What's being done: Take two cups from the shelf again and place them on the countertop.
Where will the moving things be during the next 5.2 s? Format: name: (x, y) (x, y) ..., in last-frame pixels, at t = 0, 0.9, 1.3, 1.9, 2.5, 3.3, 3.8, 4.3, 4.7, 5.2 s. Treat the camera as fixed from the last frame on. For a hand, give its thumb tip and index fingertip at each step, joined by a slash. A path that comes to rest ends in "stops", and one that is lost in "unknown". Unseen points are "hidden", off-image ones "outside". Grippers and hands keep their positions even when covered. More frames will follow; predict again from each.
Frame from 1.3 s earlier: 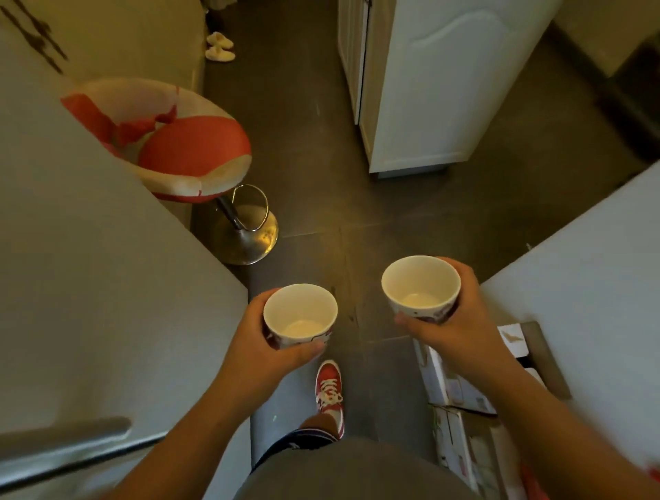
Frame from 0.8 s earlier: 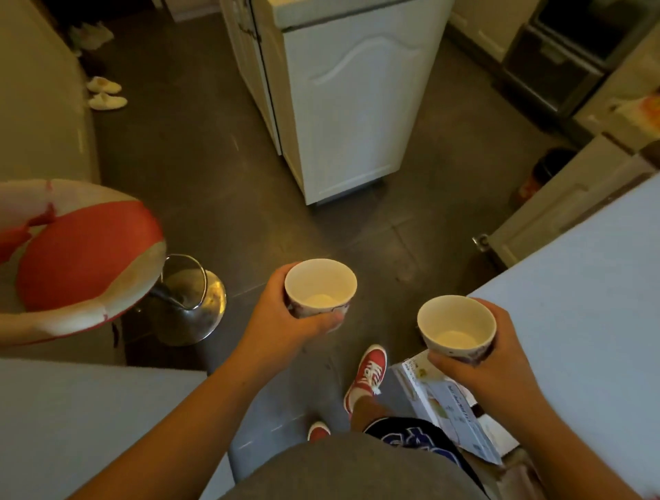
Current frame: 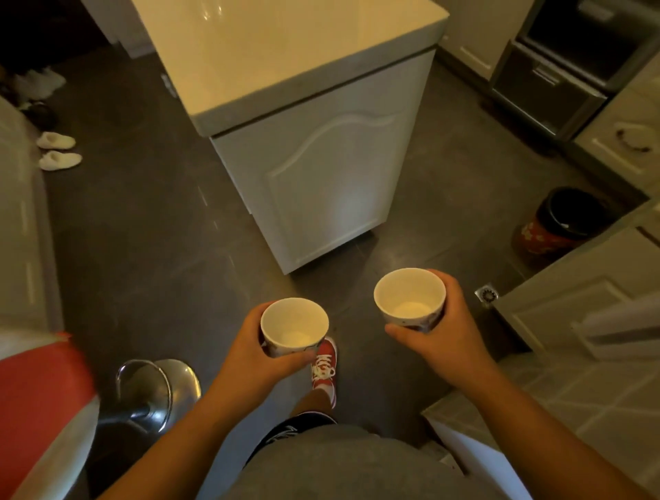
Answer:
white patterned cup: (294, 327) (490, 122) (496, 75) (566, 11) outside outside outside outside outside outside
white patterned cup: (409, 299) (576, 181) (587, 82) (643, 41) outside outside outside outside outside outside
left hand: (311, 353)/(286, 305) (496, 139)/(496, 103) (509, 84)/(495, 63) (580, 12)/(565, 4) outside outside outside outside outside outside
right hand: (386, 327)/(420, 272) (540, 196)/(594, 167) (558, 104)/(605, 63) (616, 53)/(655, 31) outside outside outside outside outside outside

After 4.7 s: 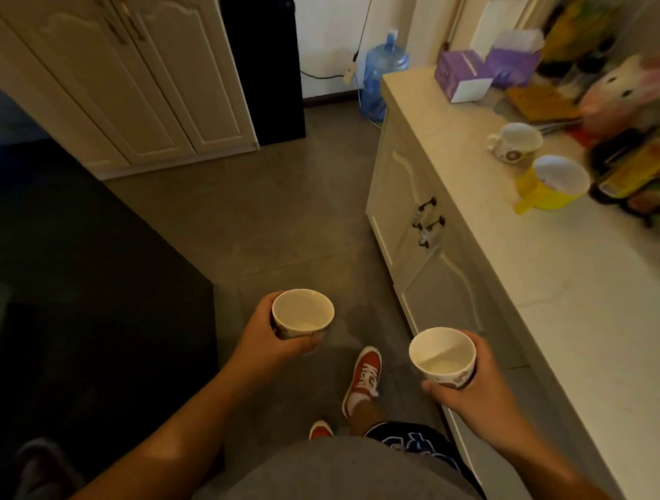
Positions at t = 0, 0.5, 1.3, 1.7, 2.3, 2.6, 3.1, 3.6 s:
white patterned cup: (302, 314) (335, 199) (402, 108) (463, 128) (470, 145) (469, 147) stops
white patterned cup: (442, 357) (434, 220) (456, 140) (500, 171) (506, 178) (503, 177) (496, 180) (495, 184)
left hand: (321, 339)/(296, 293) (350, 216)/(331, 184) (400, 117)/(409, 95) (458, 144)/(482, 108) (463, 158)/(487, 129) (459, 161)/(486, 128) (436, 153)/(447, 135) (433, 153)/(444, 135)
right hand: (419, 388)/(447, 335) (415, 244)/(437, 203) (428, 150)/(472, 129) (467, 172)/(522, 166) (472, 176)/(528, 175) (469, 178)/(525, 173) (463, 182)/(518, 175) (468, 180)/(519, 182)

